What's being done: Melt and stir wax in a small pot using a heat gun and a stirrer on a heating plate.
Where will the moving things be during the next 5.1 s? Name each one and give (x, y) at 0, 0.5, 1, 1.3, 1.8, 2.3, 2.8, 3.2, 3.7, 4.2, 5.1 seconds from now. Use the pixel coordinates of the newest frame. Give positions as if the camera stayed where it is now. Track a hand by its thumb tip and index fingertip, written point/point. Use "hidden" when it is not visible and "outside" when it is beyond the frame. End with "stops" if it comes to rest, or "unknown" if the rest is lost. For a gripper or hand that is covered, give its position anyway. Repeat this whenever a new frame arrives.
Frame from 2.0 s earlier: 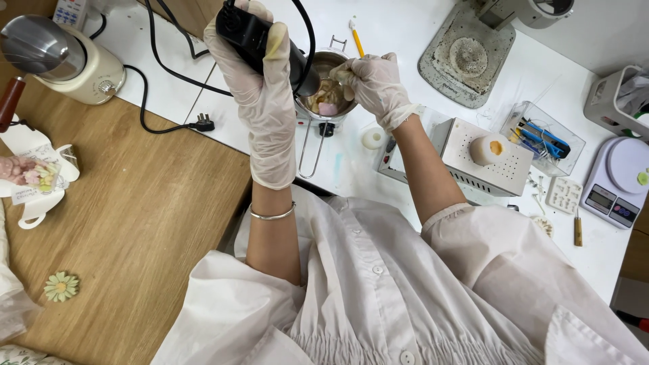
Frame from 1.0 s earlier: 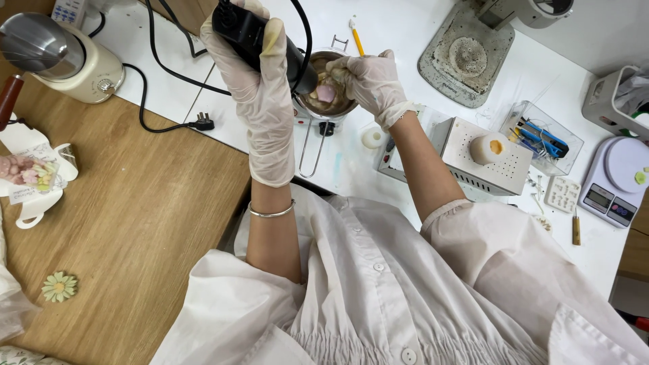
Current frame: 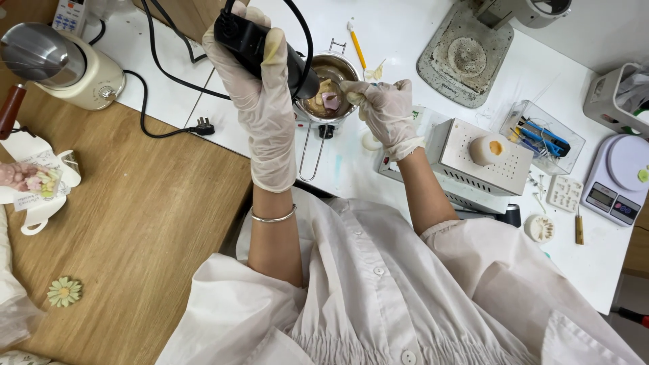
black heat gun: (264, 53) (264, 52) (261, 52) (261, 50) (260, 47) (262, 51) (265, 53) (261, 53) (283, 54) stops
thin metal stirring spoon: (341, 86) (333, 92) (332, 90) (332, 88) (349, 82) (344, 82) (347, 87) (358, 73) (378, 84) (372, 89) (370, 91)
left hand: (281, 39)/(242, 23) (284, 42)/(245, 23) (279, 39)/(236, 20) (280, 35)/(245, 23) (280, 29)/(247, 21) (278, 31)/(244, 17) (283, 39)/(244, 23) (284, 40)/(241, 24) (301, 38)/(273, 26) (301, 45)/(272, 26) (305, 42)/(279, 29)
right hand: (359, 92)/(345, 92) (352, 98)/(335, 90) (342, 96)/(334, 91) (342, 95)/(333, 86) (363, 93)/(351, 83) (360, 99)/(342, 88) (356, 89)/(351, 93) (362, 78)/(355, 77) (397, 84)/(393, 73) (387, 89)/(384, 78) (387, 94)/(385, 78)

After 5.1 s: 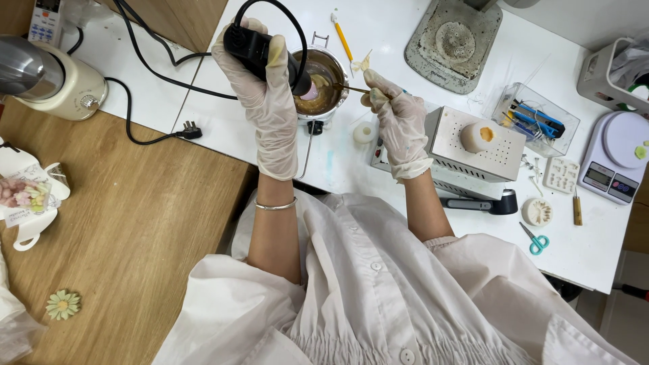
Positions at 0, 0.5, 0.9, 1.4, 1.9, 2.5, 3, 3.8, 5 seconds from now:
black heat gun: (265, 59) (263, 58) (263, 58) (263, 57) (264, 57) (264, 57) (264, 59) (124, 80) (136, 98)
thin metal stirring spoon: (355, 89) (353, 90) (352, 91) (351, 91) (352, 91) (351, 91) (351, 93) (328, 94) (321, 100)
left hand: (282, 46)/(254, 34) (283, 45)/(253, 33) (282, 44)/(249, 32) (281, 43)/(251, 32) (283, 44)/(253, 33) (283, 44)/(253, 31) (282, 45)/(249, 26) (156, 81)/(124, 60) (183, 136)/(186, 117)
right hand: (372, 92)/(369, 76) (371, 92)/(367, 78) (369, 94)/(366, 80) (368, 93)/(364, 81) (368, 93)/(365, 80) (369, 94)/(365, 80) (368, 96)/(364, 82) (349, 95)/(333, 81) (338, 104)/(334, 105)

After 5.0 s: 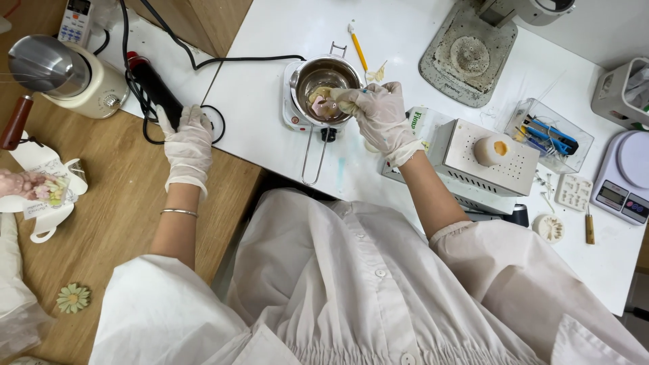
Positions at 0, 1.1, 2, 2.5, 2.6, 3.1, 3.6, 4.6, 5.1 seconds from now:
thin metal stirring spoon: (333, 98) (334, 96) (355, 98) (350, 98) (351, 99) (349, 100) (349, 102) (339, 98) (340, 91)
left hand: (199, 132)/(203, 113) (332, 163)/(324, 156) (337, 162)/(340, 166) stops
right hand: (349, 103)/(346, 104) (342, 82)/(343, 89) (372, 82)/(366, 87) (369, 81)/(360, 87) (368, 84)/(359, 90) (361, 93)/(357, 95) (362, 99)/(360, 98) (358, 99)/(353, 92) (348, 100)/(343, 89)

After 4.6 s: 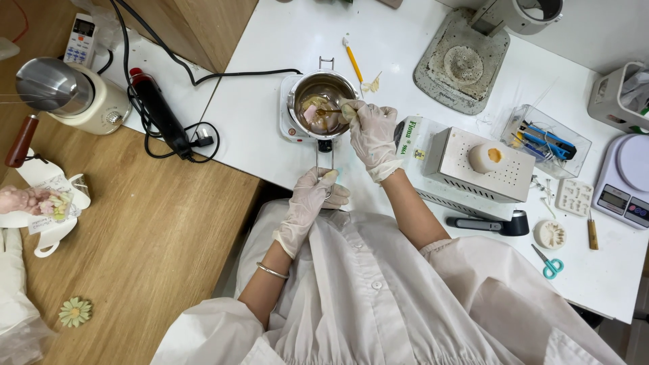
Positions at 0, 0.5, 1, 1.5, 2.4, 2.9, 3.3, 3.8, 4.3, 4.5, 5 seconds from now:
thin metal stirring spoon: (334, 112) (334, 105) (343, 103) (356, 112) (352, 110) (346, 116) (331, 114) (338, 108) (341, 114) (328, 118) (333, 112)
left hand: (333, 173)/(334, 177) (332, 173)/(333, 176) (332, 174)/(333, 176) (331, 177)/(317, 164) (207, 310)/(190, 195) (295, 199)/(290, 157) (336, 171)/(307, 152) (334, 160)/(337, 164) stops
right hand: (353, 112)/(348, 105) (343, 113)/(337, 103) (353, 120)/(346, 105) (365, 122)/(361, 106) (368, 116)/(367, 100) (367, 123)/(362, 114) (349, 126)/(345, 119) (353, 113)/(353, 112) (356, 109)/(349, 106) (355, 108)/(348, 104) (356, 107)/(342, 101)

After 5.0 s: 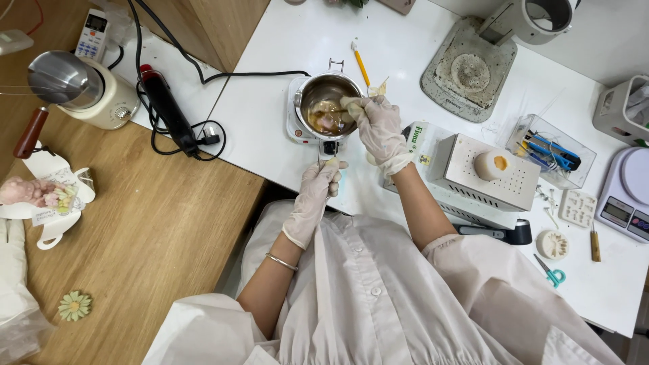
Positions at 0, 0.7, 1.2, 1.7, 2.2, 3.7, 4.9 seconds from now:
thin metal stirring spoon: (339, 111) (346, 105) (339, 100) (349, 98) (344, 111) (353, 101) (358, 102)
small steel pot with wire handle: (331, 106) (334, 105) (338, 105) (340, 104) (339, 108) (341, 106) (344, 103)
right hand: (362, 107)/(347, 100) (357, 103)/(349, 101) (364, 101)/(352, 93) (374, 100)/(361, 98) (347, 97)/(341, 101) (376, 96)/(364, 95) (374, 101)/(369, 98)

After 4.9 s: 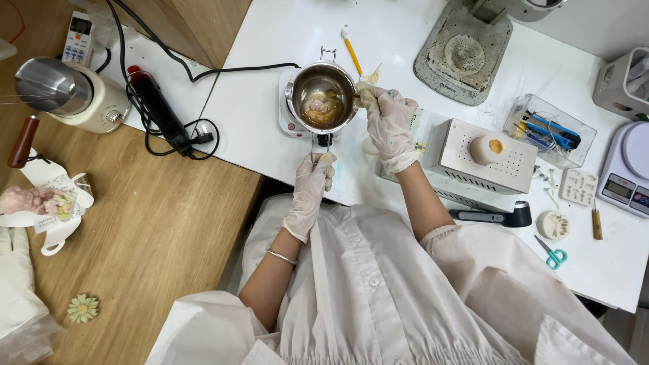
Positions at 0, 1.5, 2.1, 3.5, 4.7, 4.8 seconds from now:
thin metal stirring spoon: (349, 95) (333, 108) (321, 118) (335, 99) (342, 101) (342, 100)
right hand: (364, 93)/(360, 91) (346, 131)/(343, 105) (339, 146)/(327, 121) (347, 120)/(341, 111) (359, 107)/(356, 99) (361, 107)/(358, 101)

